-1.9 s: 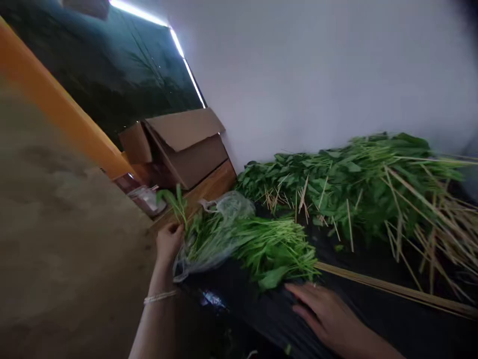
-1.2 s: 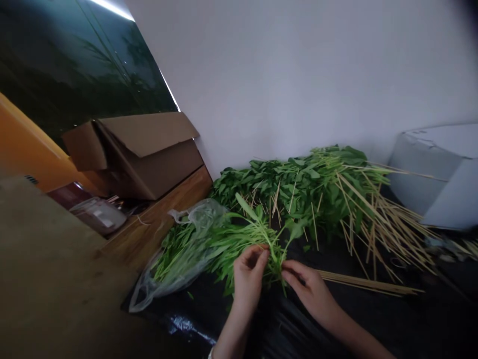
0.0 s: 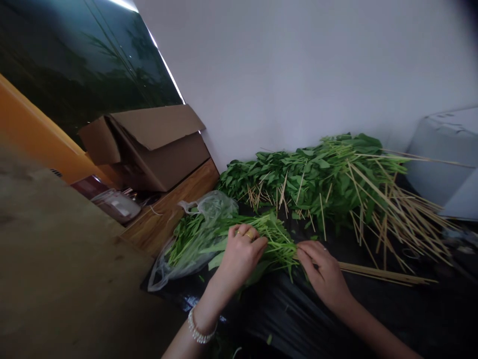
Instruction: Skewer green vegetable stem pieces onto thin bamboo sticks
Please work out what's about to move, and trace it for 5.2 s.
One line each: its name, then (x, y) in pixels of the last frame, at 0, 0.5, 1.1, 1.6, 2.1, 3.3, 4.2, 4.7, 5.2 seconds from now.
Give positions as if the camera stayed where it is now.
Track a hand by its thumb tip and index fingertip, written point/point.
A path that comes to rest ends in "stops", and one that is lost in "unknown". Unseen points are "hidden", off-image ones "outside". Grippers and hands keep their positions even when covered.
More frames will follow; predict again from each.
leafy green vegetable sprig: (278, 249) (271, 239) (272, 253) (271, 253) (271, 256) (274, 256) (275, 251) (278, 255) (275, 258)
left hand: (265, 243)/(268, 244) (250, 243)/(252, 245) (253, 250)/(259, 248) (227, 237)/(233, 238) (226, 258)/(236, 256) (262, 258)/(266, 251) (220, 228)/(228, 230) (269, 252)/(274, 251) (267, 262)/(268, 259)
right hand: (298, 251)/(294, 252) (323, 236)/(313, 239) (290, 255)/(285, 259) (291, 254)/(290, 260) (291, 255)/(290, 263) (291, 255)/(290, 263) (290, 253)/(291, 261) (289, 256)/(289, 264) (286, 266)/(282, 268)

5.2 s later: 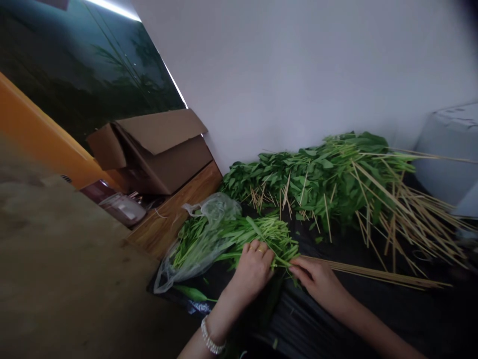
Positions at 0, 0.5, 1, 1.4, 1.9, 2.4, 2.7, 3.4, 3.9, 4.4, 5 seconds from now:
leafy green vegetable sprig: (279, 260) (276, 259) (288, 265) (291, 266) (280, 267) (281, 265) (283, 264) hidden hidden hidden hidden
left hand: (272, 264)/(272, 261) (220, 226)/(227, 227) (282, 264)/(282, 266) (287, 271)/(285, 272) (267, 230)/(272, 237) (253, 211)/(257, 203) (273, 239)/(270, 209) (258, 264)/(261, 263) (300, 293)/(292, 285) (272, 242)/(272, 246) (261, 232)/(257, 235)
right hand: (291, 268)/(287, 270) (293, 266)/(288, 267) (295, 269)/(290, 273) (296, 273)/(297, 283) (295, 274)/(288, 270) (296, 272)/(290, 267) (300, 263)/(295, 261) (305, 252)/(302, 253) (305, 252)/(302, 253) (306, 251)/(303, 252) (311, 246)/(304, 240)

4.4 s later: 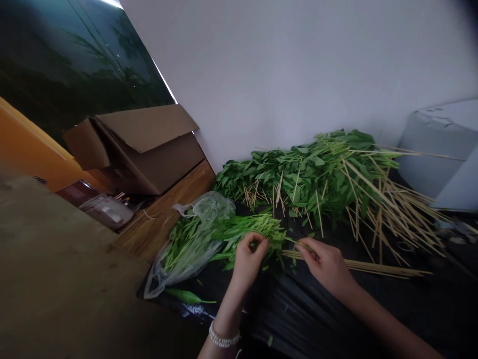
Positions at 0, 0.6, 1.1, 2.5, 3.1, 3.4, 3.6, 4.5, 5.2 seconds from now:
left hand: (266, 241)/(265, 245) (254, 231)/(251, 234) (283, 229)/(288, 228) (281, 211)/(283, 204) (301, 243)/(304, 234) (281, 243)/(292, 235) (273, 230)/(280, 225) (289, 273)/(292, 277) (194, 314)/(199, 304)
right hand: (298, 248)/(296, 248) (303, 243)/(297, 237) (307, 237)/(303, 234) (313, 229)/(311, 230) (295, 244)/(298, 252) (306, 240)/(309, 245) (314, 228)/(311, 235) (298, 249)/(294, 241) (296, 251)/(291, 243)

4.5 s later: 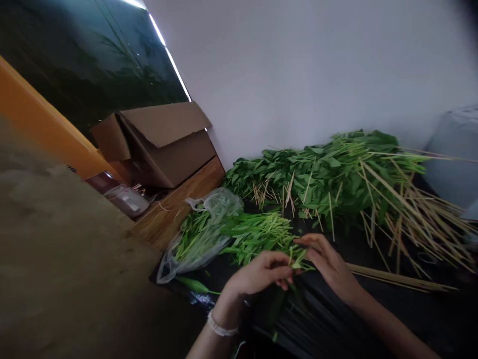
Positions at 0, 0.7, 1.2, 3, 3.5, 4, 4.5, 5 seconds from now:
bunch of green stalks: hidden hidden hidden hidden (180, 212) (178, 205) (175, 197) (194, 222)
left hand: (298, 272)/(300, 276) (202, 302)/(207, 293) (183, 251)/(185, 250) (185, 242)/(188, 243) (167, 214)/(165, 211) unknown

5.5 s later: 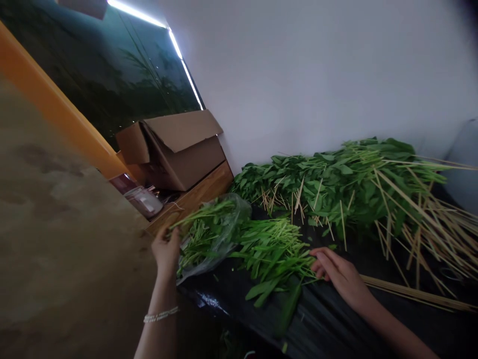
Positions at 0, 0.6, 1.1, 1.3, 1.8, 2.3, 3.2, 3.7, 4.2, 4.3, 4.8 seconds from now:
leafy green vegetable sprig: hidden hidden (174, 213) (175, 206) (296, 263) (288, 258) (313, 243) (326, 235) (330, 250) (331, 251) (319, 249)
bunch of green stalks: (198, 215) (216, 223) hidden hidden hidden hidden hidden hidden hidden hidden hidden
left hand: (176, 228)/(171, 222) (214, 246)/(210, 253) (179, 232)/(184, 235) (190, 229)/(199, 229) (263, 269)/(267, 266) (258, 259)/(261, 256) (199, 247)/(199, 237) (311, 232)/(314, 235) (305, 233)/(318, 248) (302, 231)/(318, 250) (312, 244)/(312, 247)
right hand: (317, 253)/(310, 256) (316, 254)/(310, 257) (316, 255)/(311, 258) (317, 255)/(311, 256) (299, 295)/(285, 285) (277, 266)/(268, 251) unknown

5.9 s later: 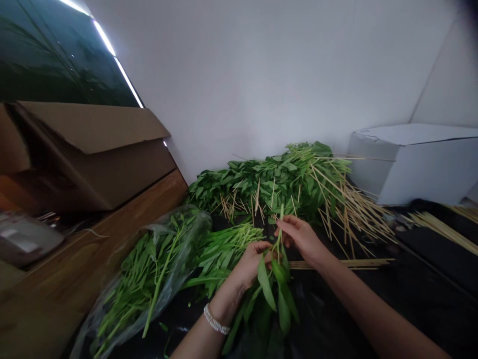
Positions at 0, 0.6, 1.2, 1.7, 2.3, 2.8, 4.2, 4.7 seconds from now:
leafy green vegetable sprig: (279, 254) (293, 244) (277, 236) (272, 245) (286, 247) (292, 249) (272, 254) (264, 271)
handful of green leaves: hidden (261, 283) (259, 284) (258, 287) (268, 281) (268, 276) (266, 289) (271, 294)
left hand: (283, 254)/(279, 258) (272, 249)/(272, 252) (272, 243)/(274, 247) (273, 253)/(274, 252) (268, 240)/(269, 243) (267, 238)/(270, 241) (272, 253)/(275, 259) (257, 241)/(256, 248)
right hand: (277, 223)/(280, 226) (294, 210)/(293, 214) (284, 223)/(280, 220) (275, 228)/(273, 232) (287, 218)/(283, 222) (282, 222)/(277, 225) (269, 245)/(265, 242) (281, 228)/(280, 231)

